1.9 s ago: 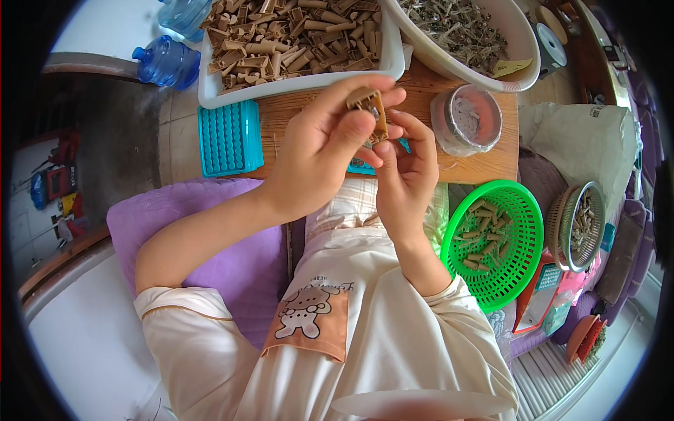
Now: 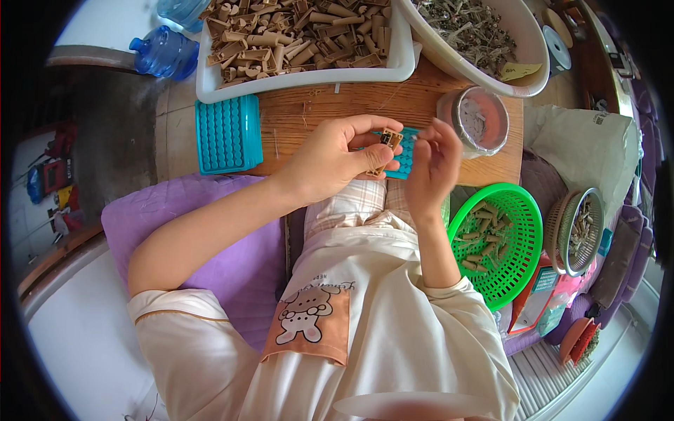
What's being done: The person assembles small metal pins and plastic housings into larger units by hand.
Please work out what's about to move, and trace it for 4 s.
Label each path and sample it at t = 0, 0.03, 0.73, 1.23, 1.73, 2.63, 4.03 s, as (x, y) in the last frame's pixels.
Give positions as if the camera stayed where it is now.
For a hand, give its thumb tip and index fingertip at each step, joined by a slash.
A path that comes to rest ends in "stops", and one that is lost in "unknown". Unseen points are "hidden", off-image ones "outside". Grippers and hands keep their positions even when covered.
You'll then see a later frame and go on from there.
brown plastic housing half: (388, 144) (388, 144) (364, 133) (377, 137) (373, 134) (362, 123) (382, 186)
left hand: (394, 149)/(400, 132) (395, 151)/(401, 131) (364, 133)/(380, 129) (378, 145)/(390, 132) (376, 142)/(387, 132) (366, 121)/(379, 118) (384, 196)/(392, 184)
right hand: (407, 140)/(415, 126) (414, 145)/(426, 132) (376, 158)/(379, 142) (395, 151)/(405, 141) (386, 155)/(397, 139) (370, 161)/(373, 148) (393, 191)/(377, 147)

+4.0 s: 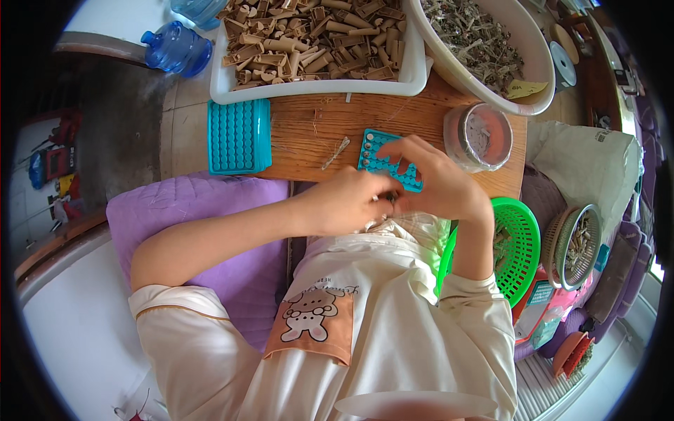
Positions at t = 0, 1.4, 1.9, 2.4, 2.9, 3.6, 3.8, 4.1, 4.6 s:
brown plastic housing half: (389, 197) (393, 168) (387, 146) (400, 122) (403, 124) (391, 148) (393, 137) (367, 89) (367, 132)
brown plastic housing cover half: hidden (384, 32) (425, 88) (414, 133) (412, 129) (396, 157) (400, 142) (372, 92) (371, 136)
thin silver wire bundle with contact piece: hidden hidden hidden (388, 90) (385, 86) (375, 106) (370, 103) (375, 146) (371, 159)
left hand: (390, 206)/(398, 195) (396, 182)/(403, 170) (386, 136)/(398, 128) (401, 138)/(407, 108) (405, 144)/(409, 108) (415, 182)/(405, 140) (412, 161)/(405, 131) (379, 89)/(389, 107) (377, 117)/(392, 124)
right hand: (399, 202)/(386, 160) (388, 39)/(386, 23) (432, 97)/(435, 85) (411, 151)/(409, 131) (396, 148)/(402, 133) (348, 164)/(354, 153) (361, 164)/(371, 144) (476, 130)/(482, 118) (477, 126)/(474, 120)

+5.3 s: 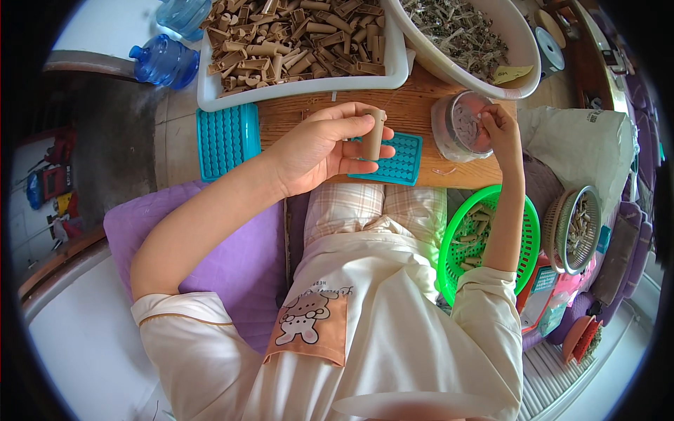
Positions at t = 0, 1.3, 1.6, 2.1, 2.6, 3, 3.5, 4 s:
brown plastic housing half: (369, 135) (374, 123) (372, 127) (369, 132) (358, 134) (391, 151) (415, 175) (392, 221)
brown plastic housing cover half: (376, 136) (381, 124) (379, 128) (377, 133) (365, 135) (398, 152) (420, 181) (398, 222)
thin silver wire bundle with contact piece: hidden hidden hidden hidden hidden hidden (414, 111) (378, 149)
small clear plastic tab: (479, 116) (393, 105) (393, 111) (391, 120) (375, 123) (387, 149) (406, 196) hidden
left hand: (368, 114)/(384, 117) (368, 100)/(389, 106) (377, 112)/(391, 113) (372, 112)/(389, 120) (360, 115)/(373, 131) (381, 151)/(400, 130) (406, 229)/(408, 150) (404, 239)/(415, 198)
right hand: (482, 114)/(479, 116) (402, 103)/(405, 98) (398, 114)/(402, 106) (395, 125)/(399, 118) (385, 120)/(383, 118) (420, 128)/(389, 129) (438, 189)/(406, 152) (361, 227)/(372, 216)

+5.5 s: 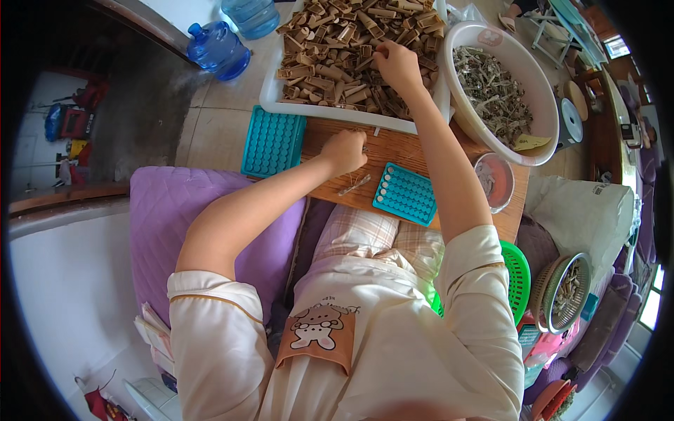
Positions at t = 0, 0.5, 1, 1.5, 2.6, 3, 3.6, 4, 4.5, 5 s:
brown plastic housing half: hidden (403, 32) (452, 132) (437, 144) (438, 156) (429, 130) (424, 126) (422, 130) (429, 145) (420, 164)
thin silver wire bundle with contact piece: (355, 184) (420, 179) (444, 157) (438, 149) (414, 210) (415, 200) (411, 192) (409, 188) hidden hidden
left hand: (361, 153)/(360, 144) (415, 145)/(418, 137) (439, 155)/(434, 141) (431, 154)/(428, 135) (436, 174)/(447, 151) (434, 141)/(441, 125) (425, 118)/(430, 108) (417, 110)/(432, 118) (430, 135)/(441, 131) (425, 160)/(431, 153)
right hand: (372, 55)/(375, 50) (403, 24)/(409, 22) (448, 144)/(450, 116) (433, 161)/(440, 134) (453, 159)/(432, 158) (432, 159)/(429, 145) (432, 155)/(445, 141) (426, 154)/(429, 131) (432, 169)/(445, 135) (422, 164)/(417, 147)

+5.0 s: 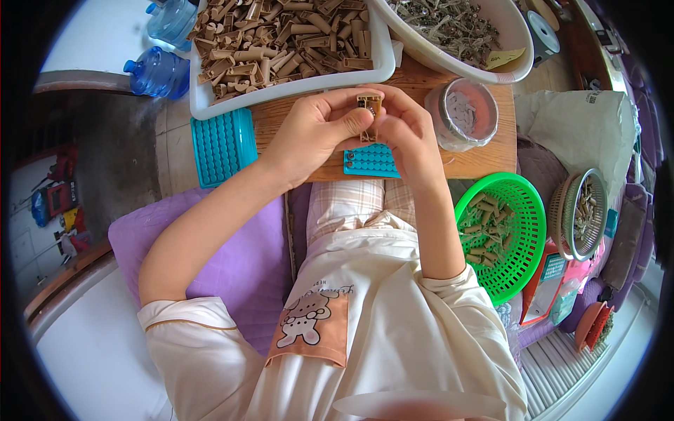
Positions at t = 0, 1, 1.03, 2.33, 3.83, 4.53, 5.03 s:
brown plastic housing half: (369, 116) (344, 177) (341, 180) (352, 198) (348, 206) (359, 204) (369, 243)
left hand: (371, 110)/(381, 99) (339, 169)/(341, 150) (335, 174)/(338, 155) (348, 192)/(350, 178) (346, 200)/(349, 184) (360, 203)/(361, 186) (368, 239)/(376, 225)
right hand: (370, 115)/(362, 98) (364, 132)/(354, 121) (362, 131)/(353, 121) (358, 137)/(353, 127) (365, 184)/(365, 178) (371, 198)/(372, 196) (370, 218)/(350, 195)

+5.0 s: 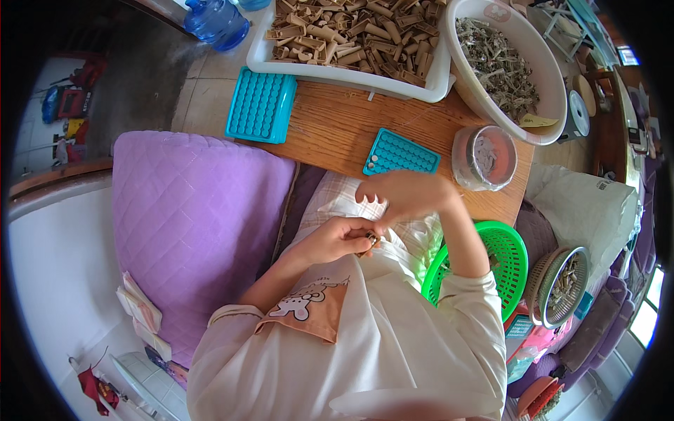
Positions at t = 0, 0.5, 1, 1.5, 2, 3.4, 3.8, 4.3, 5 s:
brown plastic housing half: (366, 243) (336, 213) (372, 180) (407, 192) (415, 191) (415, 215) (416, 222) (417, 218) (372, 184)
brown plastic housing cover half: hidden hidden (425, 115) (420, 195) (420, 194) (421, 219) (423, 225) (417, 226) (378, 182)
thin silver wire bundle with contact piece: hidden hidden hidden (404, 164) (402, 170) (409, 185) (412, 186) (421, 177) (413, 185)
left hand: (366, 239)/(377, 229) (329, 206)/(339, 192) (362, 176)/(370, 158) (410, 204)/(411, 175) (420, 206)/(420, 180) (416, 227)/(420, 198) (417, 236)/(426, 205) (431, 242)/(428, 205) (352, 176)/(379, 166)
right hand: (377, 219)/(365, 192) (387, 45)/(377, 31) (433, 123)/(434, 112) (419, 209)/(428, 196) (414, 210)/(425, 202) (414, 232)/(426, 220) (417, 236)/(430, 222) (402, 232)/(418, 217) (462, 193)/(460, 181)

